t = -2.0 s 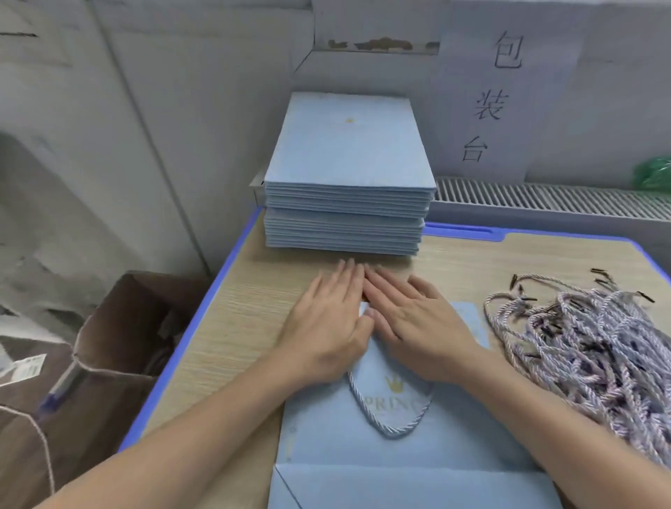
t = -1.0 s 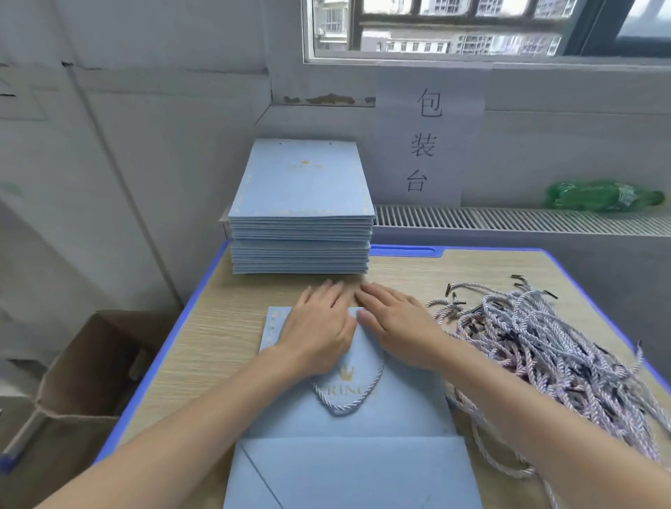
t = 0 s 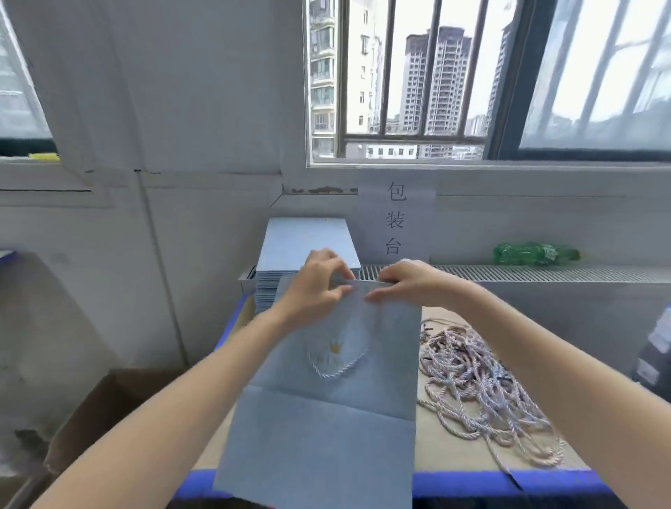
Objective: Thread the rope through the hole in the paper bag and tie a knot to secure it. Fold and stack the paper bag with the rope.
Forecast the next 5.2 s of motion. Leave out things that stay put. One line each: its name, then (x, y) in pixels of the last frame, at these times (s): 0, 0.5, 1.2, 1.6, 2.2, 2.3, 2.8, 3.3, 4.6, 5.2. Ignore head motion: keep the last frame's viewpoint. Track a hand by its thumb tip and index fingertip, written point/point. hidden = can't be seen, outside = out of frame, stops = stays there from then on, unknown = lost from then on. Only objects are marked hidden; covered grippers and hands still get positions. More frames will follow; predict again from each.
light blue paper bag with rope handles: (330, 388) (420, 263) (448, 245) (418, 255) (417, 278) stops
light blue paper bag: (306, 241) (306, 241) (306, 241) (306, 241) (306, 241) (306, 241) (311, 241) (312, 232) (288, 376) (285, 371)
silver twisted rope with black tips: hidden hidden hidden hidden hidden hidden hidden hidden (409, 390) (355, 402)
left hand: (348, 287)/(349, 281) (380, 237)/(384, 228) (470, 283)/(444, 252) (412, 286)/(410, 267) (416, 279)/(404, 276) (411, 257)/(401, 254) (273, 247)/(258, 253) (269, 238)/(263, 234) (350, 401)/(352, 366) (364, 416)/(342, 370)
right hand: (364, 298)/(392, 297) (458, 169)/(464, 165) (483, 211)/(485, 207) (455, 245)/(460, 247) (444, 261)/(440, 258) (425, 248)/(422, 248) (348, 239)/(360, 243) (348, 241)/(354, 232) (400, 383)/(399, 381) (353, 395)/(346, 400)

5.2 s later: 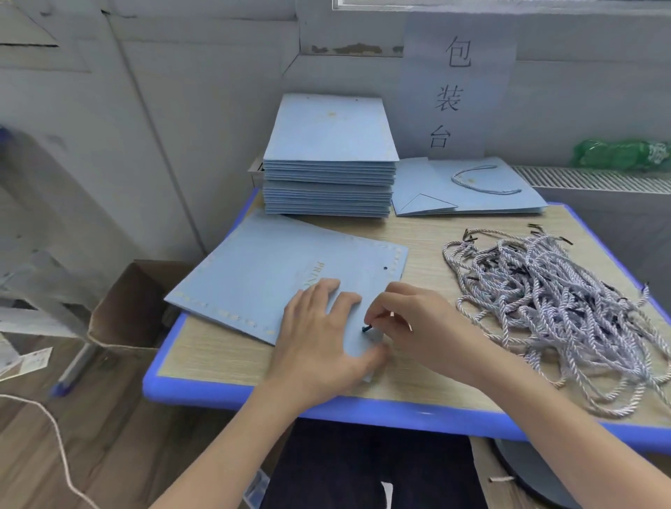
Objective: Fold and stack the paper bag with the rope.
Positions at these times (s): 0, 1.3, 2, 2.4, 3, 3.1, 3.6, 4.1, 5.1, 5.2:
light blue paper bag: (294, 285) (286, 282) (268, 271) (266, 273) (266, 283) (265, 284) (261, 283) (261, 280) (288, 275) (288, 276)
silver twisted rope with black tips: (375, 324) (361, 294) (362, 305) (347, 301) (339, 295) (338, 296) (335, 303) (333, 266) (366, 281) (363, 287)
left hand: (386, 344)/(363, 288) (339, 301)/(346, 316) (342, 320)/(338, 294) (363, 299)/(344, 268) (362, 320)/(350, 285) (362, 318)/(349, 287) (357, 314)/(340, 302) (333, 280)/(327, 297) (377, 297)/(363, 282) (353, 327)/(351, 302)
right hand: (374, 318)/(365, 322) (350, 306)/(349, 325) (417, 311)/(418, 312) (443, 303)/(439, 303) (388, 265)/(384, 266) (376, 260)/(363, 256) (352, 269)/(348, 266) (377, 259)/(373, 262) (411, 274)/(420, 267) (409, 279)/(410, 276)

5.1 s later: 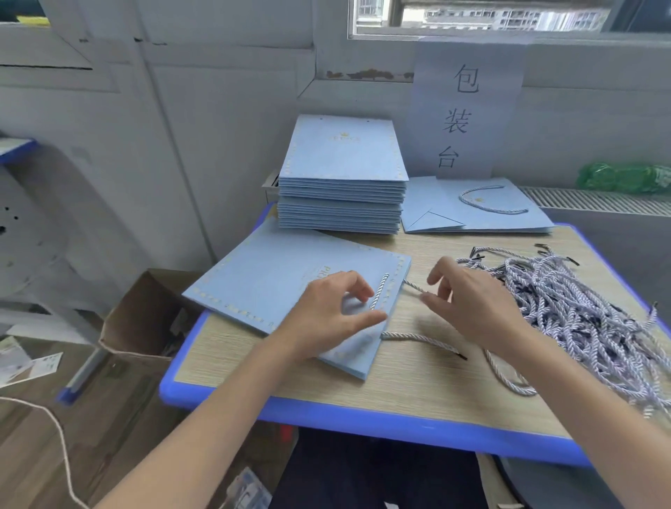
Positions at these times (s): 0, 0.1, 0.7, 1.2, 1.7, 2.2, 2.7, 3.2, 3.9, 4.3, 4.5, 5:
light blue paper bag: (302, 289) (303, 289) (296, 226) (345, 238) (307, 307) (299, 302) (287, 295) (287, 296) (288, 295) (287, 296) (281, 293) (275, 293)
silver twisted rope with black tips: (377, 296) (375, 302) (411, 260) (436, 275) (386, 339) stops
silver twisted rope with black tips: hidden hidden hidden hidden (460, 317) (428, 278) (428, 270) (443, 328) (444, 366) (436, 363) (430, 359) (356, 292)
left hand: (387, 312)/(374, 297) (364, 340)/(362, 317) (363, 222)/(345, 232) (411, 289)/(401, 265) (413, 345)/(395, 300) (402, 338)/(390, 297) (391, 330)/(375, 290) (384, 343)/(363, 288) (378, 338)/(364, 289) (374, 334)/(358, 298) (365, 321)/(346, 309) (348, 306)/(342, 318)
right hand: (420, 290)/(430, 284) (419, 295)/(420, 293) (388, 230)/(399, 230) (429, 214)/(416, 226) (419, 292)/(428, 301) (427, 269)/(434, 276) (412, 219)/(417, 228) (418, 268)/(429, 268) (367, 309)/(365, 314) (351, 320)/(347, 330) (368, 294)/(353, 295) (345, 312)/(357, 326)

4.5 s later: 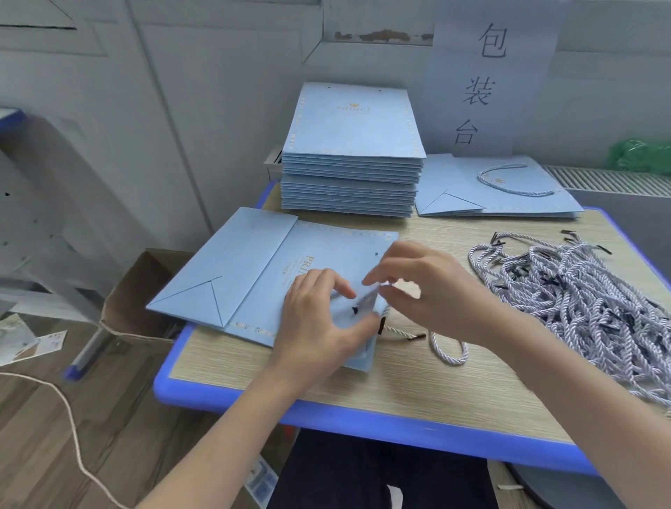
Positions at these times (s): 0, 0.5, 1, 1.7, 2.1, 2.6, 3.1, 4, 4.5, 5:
light blue paper bag: (285, 283) (279, 283) (258, 274) (268, 284) (265, 292) (264, 300) (265, 301) (265, 307) (263, 295) (280, 284)
silver twisted rope with black tips: (449, 358) (367, 282) (373, 292) (364, 268) (367, 285) (380, 287) (374, 286) (347, 296) (338, 270) (365, 276)
left hand: (378, 316)/(356, 300) (358, 298)/(352, 310) (361, 299)/(350, 280) (346, 265)/(337, 275) (363, 273)/(362, 270) (370, 284)/(363, 279) (378, 316)/(360, 278) (368, 308)/(352, 301) (360, 286)/(333, 276) (378, 283)/(352, 273)
right hand: (380, 285)/(364, 286) (355, 303)/(368, 320) (419, 316)/(431, 327) (392, 284)/(396, 278) (395, 289)/(394, 292) (402, 283)/(409, 275) (408, 290)/(413, 291) (374, 286)/(363, 290) (364, 275)/(367, 277) (438, 271)/(446, 280)

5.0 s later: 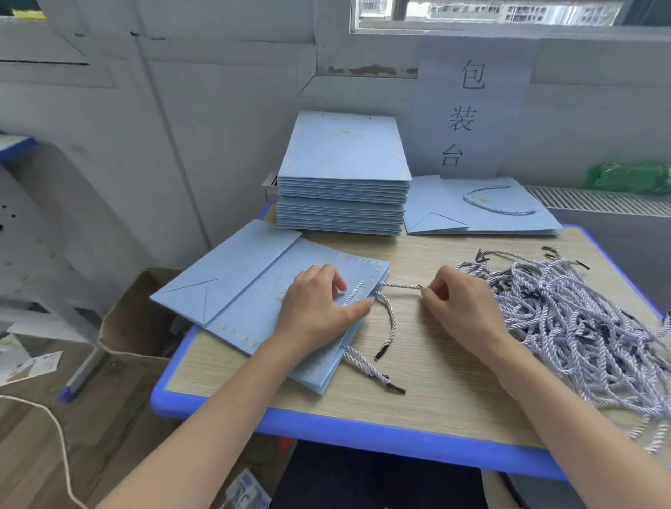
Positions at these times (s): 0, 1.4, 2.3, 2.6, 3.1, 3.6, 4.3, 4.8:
light blue paper bag: (275, 299) (402, 196) (420, 211) (414, 213) (422, 213) (445, 213) (381, 251) (375, 306)
silver twisted rope with black tips: (390, 320) (485, 103) (493, 185) (486, 187) (494, 151) (497, 108) hidden hidden
silver twisted rope with black tips: (356, 291) (323, 120) (335, 168) (329, 170) (346, 158) (398, 177) (354, 215) (371, 296)
left hand: (368, 298)/(344, 288) (301, 95)/(296, 103) (323, 187)/(316, 194) (317, 188)/(312, 197) (328, 159)/(320, 166) (449, 91)/(450, 90) (339, 85)/(305, 79) (331, 195)/(315, 185)
right hand: (425, 286)/(433, 294) (487, 68)/(493, 91) (490, 199)/(495, 221) (483, 196)/(485, 221) (520, 145)/(510, 156) (480, 123)/(446, 104) (497, 52)/(473, 104) (449, 192)/(438, 212)

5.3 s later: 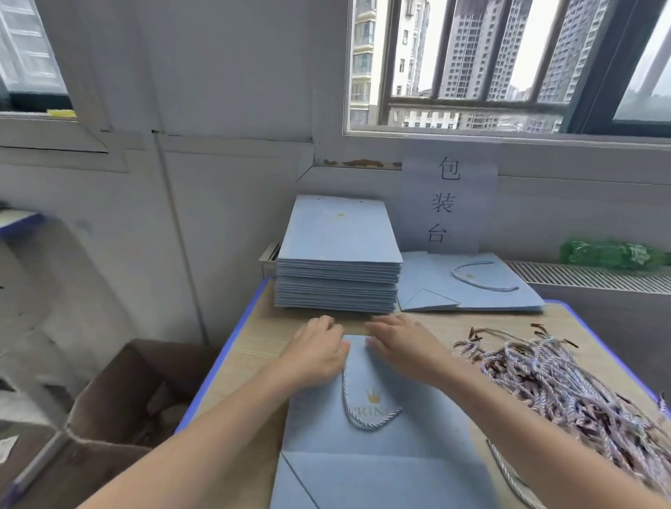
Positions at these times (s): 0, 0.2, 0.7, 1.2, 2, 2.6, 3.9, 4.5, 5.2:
light blue paper bag: (380, 430) (382, 437) (377, 442) (378, 436) (366, 449) (381, 377) (465, 275) (473, 274) (473, 274)
silver twisted rope with black tips: (364, 425) (368, 431) (366, 430) (378, 427) (369, 439) (385, 371) (475, 274) (486, 265) (486, 265)
left hand: (346, 334)/(341, 328) (359, 343)/(352, 312) (363, 348)/(360, 321) (388, 340)/(382, 324) (387, 364)/(378, 349) (384, 251)/(376, 217) (429, 292)/(432, 291) (396, 274)/(393, 276) (290, 243)/(278, 255)
right hand: (366, 332)/(361, 319) (358, 336)/(357, 315) (362, 340)/(355, 325) (400, 333)/(394, 324) (395, 354)/(398, 359) (437, 252)/(472, 248) (518, 279)/(530, 288) (435, 269)/(429, 257) (380, 245)/(398, 261)

